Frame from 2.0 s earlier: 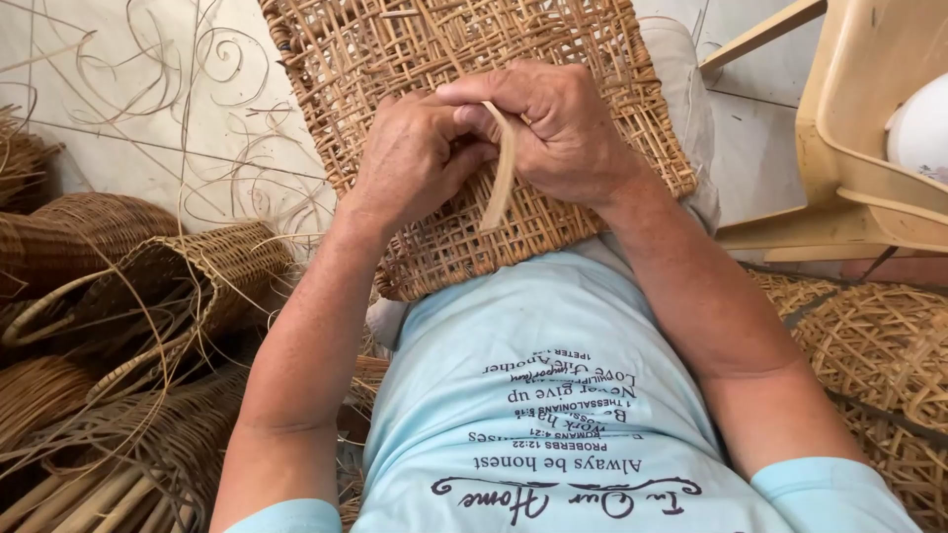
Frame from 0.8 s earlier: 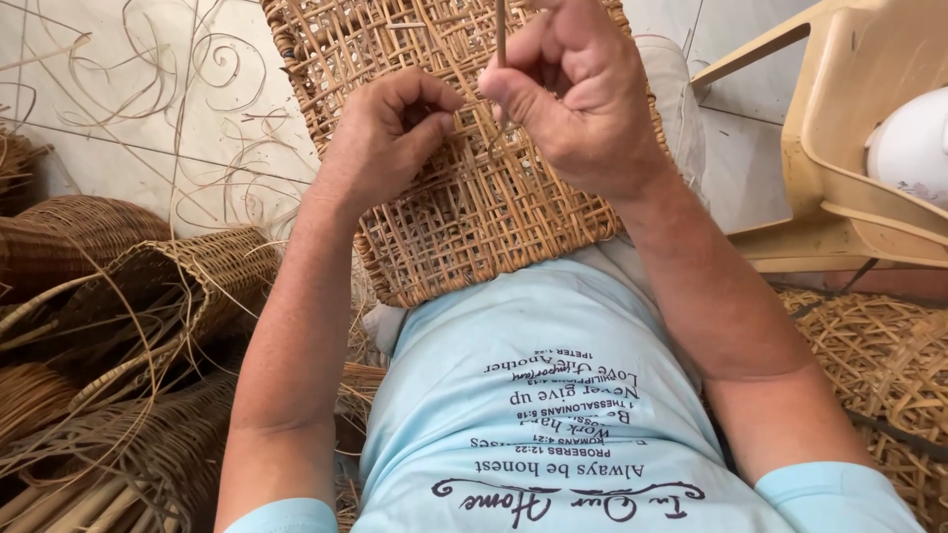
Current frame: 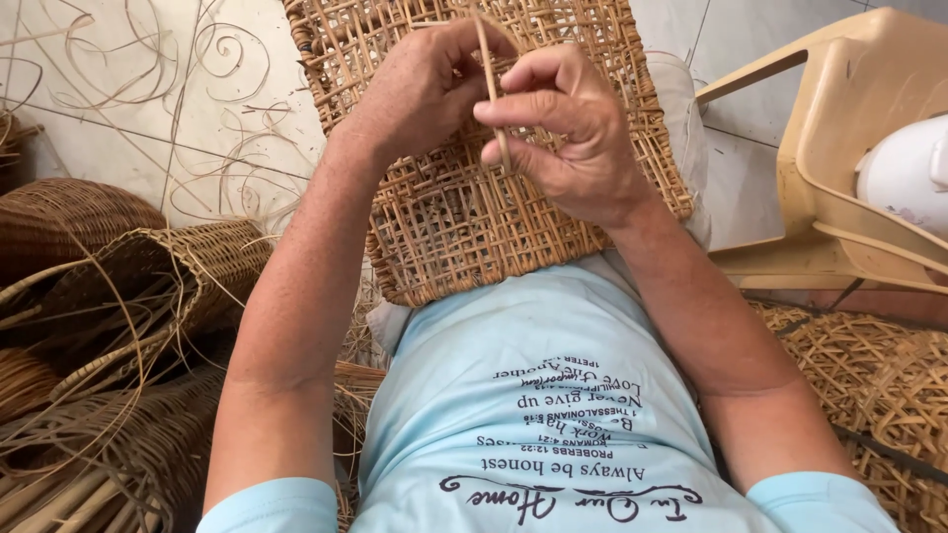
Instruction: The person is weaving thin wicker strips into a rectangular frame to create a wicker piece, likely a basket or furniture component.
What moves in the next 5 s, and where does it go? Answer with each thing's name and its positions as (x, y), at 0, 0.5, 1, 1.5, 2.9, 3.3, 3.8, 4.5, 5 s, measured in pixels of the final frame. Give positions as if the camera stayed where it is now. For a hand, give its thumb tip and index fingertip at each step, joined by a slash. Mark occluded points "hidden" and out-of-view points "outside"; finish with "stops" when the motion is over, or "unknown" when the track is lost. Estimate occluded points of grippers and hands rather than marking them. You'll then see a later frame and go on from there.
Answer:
thin wicker strip: (490, 81) (541, 92) (515, 130) (509, 136) (471, 92) (470, 96) (476, 97) (512, 160) (516, 173)
left hand: (488, 82)/(510, 67) (485, 87)/(485, 92) (476, 149)/(474, 132) (450, 150)/(461, 122) (468, 148)/(447, 131) (493, 150)/(450, 127) (482, 136)/(441, 139) (475, 132)/(463, 140) (482, 159)/(466, 142)
right hand: (485, 160)/(484, 117) (559, 136)/(546, 125) (545, 121)/(532, 103) (542, 94)/(526, 83) (471, 96)/(458, 57) (468, 70)/(452, 61) (465, 58)/(459, 64) (527, 168)/(523, 158) (522, 175)/(521, 166)

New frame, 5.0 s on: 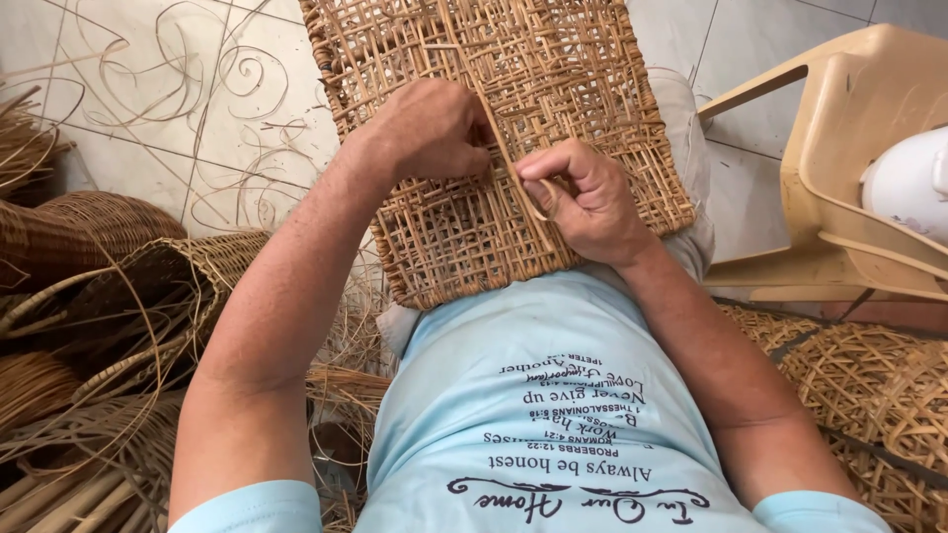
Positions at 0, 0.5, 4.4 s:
thin wicker strip: (521, 181) (516, 181) (446, 57)
left hand: (490, 170)/(474, 154) (476, 153)/(467, 161) outside
right hand: (527, 183)/(526, 175) (536, 194)/(525, 190) (492, 72)/(495, 79)

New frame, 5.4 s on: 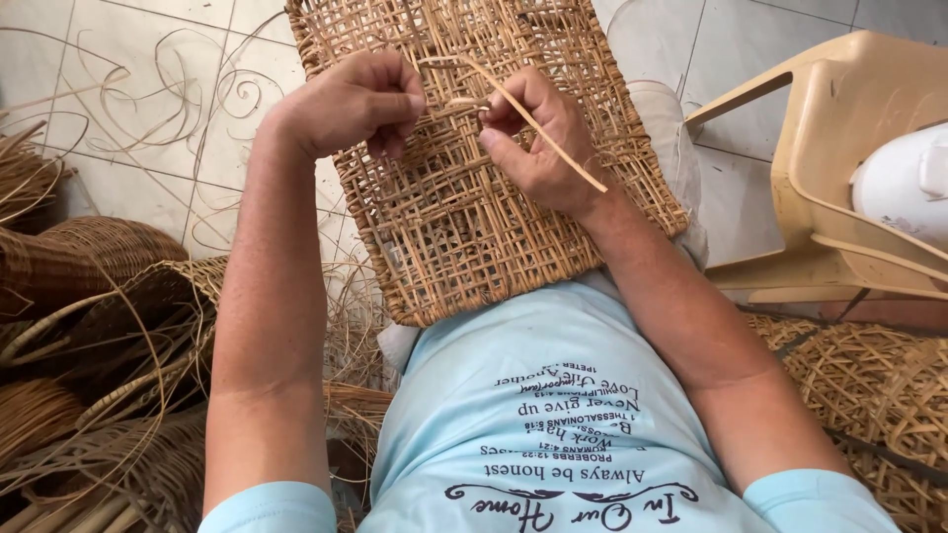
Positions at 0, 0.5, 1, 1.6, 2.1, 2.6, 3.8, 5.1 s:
thin wicker strip: (471, 101) (484, 110) (493, 105) (495, 113) (491, 116) (489, 112) (498, 102) (492, 92)
left hand: (419, 104)/(415, 110) (448, 99)/(451, 102) (463, 76)/(454, 84) (469, 87)/(455, 93) (465, 89)/(461, 92) (446, 85)/(452, 90) (475, 192)/(488, 172) (484, 169)/(454, 132)
right hand: (486, 131)/(498, 119) (491, 130)/(479, 100) (503, 123)/(486, 100) (495, 137)/(481, 66) (474, 153)/(506, 79) (476, 137)/(480, 126) (479, 72)/(472, 76) (477, 69)/(469, 74)

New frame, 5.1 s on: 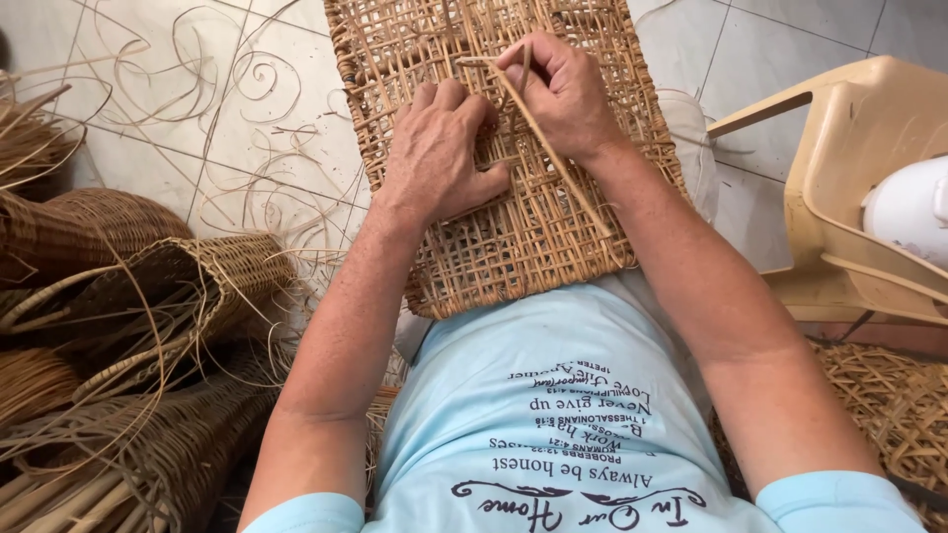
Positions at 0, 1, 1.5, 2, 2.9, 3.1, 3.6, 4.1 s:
thin wicker strip: (521, 89) (528, 104) (516, 106) (525, 99) (490, 93) (487, 97) (485, 54) hidden
left hand: (507, 165)/(479, 127) (502, 97)/(474, 87) (495, 107)/(474, 95) (500, 113)/(483, 92) (477, 40)/(475, 51) (480, 14)/(473, 32) outside unknown
right hand: (509, 65)/(500, 69) (504, 102)/(501, 113) (506, 113)/(521, 131) (513, 118)/(512, 129) (505, 114)/(495, 107) (500, 119)/(487, 91) (509, 116)/(494, 118) (511, 70)/(495, 68)

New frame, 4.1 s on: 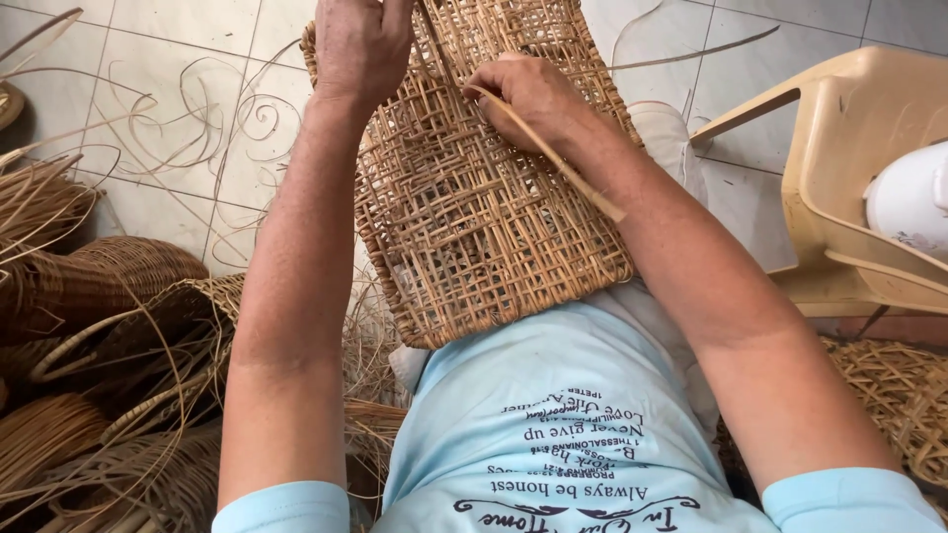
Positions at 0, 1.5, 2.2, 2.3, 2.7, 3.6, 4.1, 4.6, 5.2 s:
thin wicker strip: hidden (462, 73) (516, 115) (516, 115) (516, 115) (474, 100) (478, 98) (464, 111) (478, 96)
right hand: (485, 99)/(470, 99) (499, 115)/(482, 93) (526, 169)/(504, 164) (579, 194)/(562, 188) (691, 194)/(696, 159) (469, 64)/(461, 67) (462, 76)/(456, 64) (464, 82)/(446, 69) (444, 58)/(444, 55)

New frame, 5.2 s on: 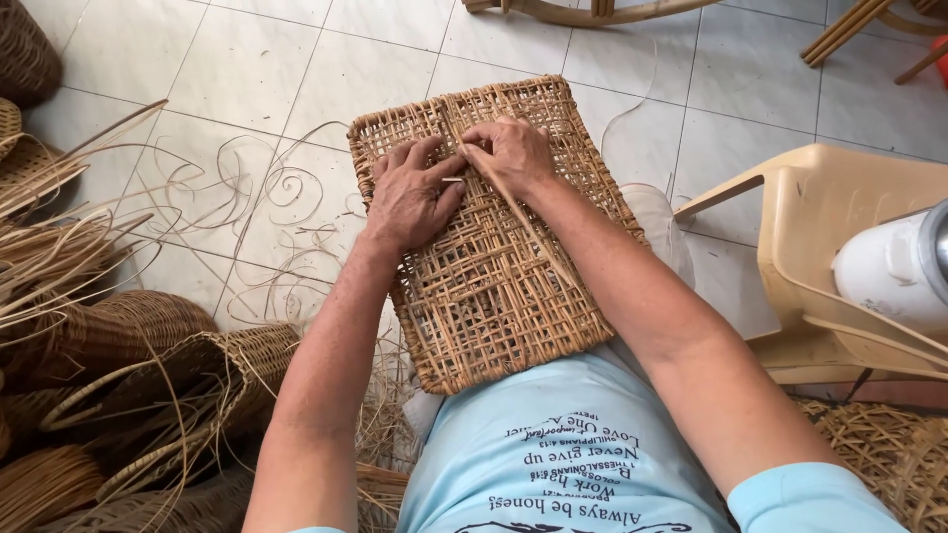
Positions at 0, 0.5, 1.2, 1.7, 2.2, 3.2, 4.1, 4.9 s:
rectangular woven wicker panel: (492, 230) (489, 226) (507, 221) (511, 170) (536, 179) (508, 250) (521, 169) (502, 236)
thin wicker strip: (492, 178) (497, 110) (500, 181) hidden hidden hidden hidden hidden
left hand: (463, 189)/(466, 161) (464, 183)/(468, 162) (370, 275)/(387, 206) (432, 173)/(451, 114) (564, 55)/(542, 15) (437, 203)/(391, 137) (377, 207)/(366, 182) (389, 284)/(367, 258)
right hand: (466, 148)/(465, 146) (463, 141)/(468, 139) (601, 200)/(613, 170) (616, 187)/(599, 169) (654, 178)/(625, 164) (649, 249)/(640, 212) (663, 250)/(686, 195) (650, 286)/(661, 238)

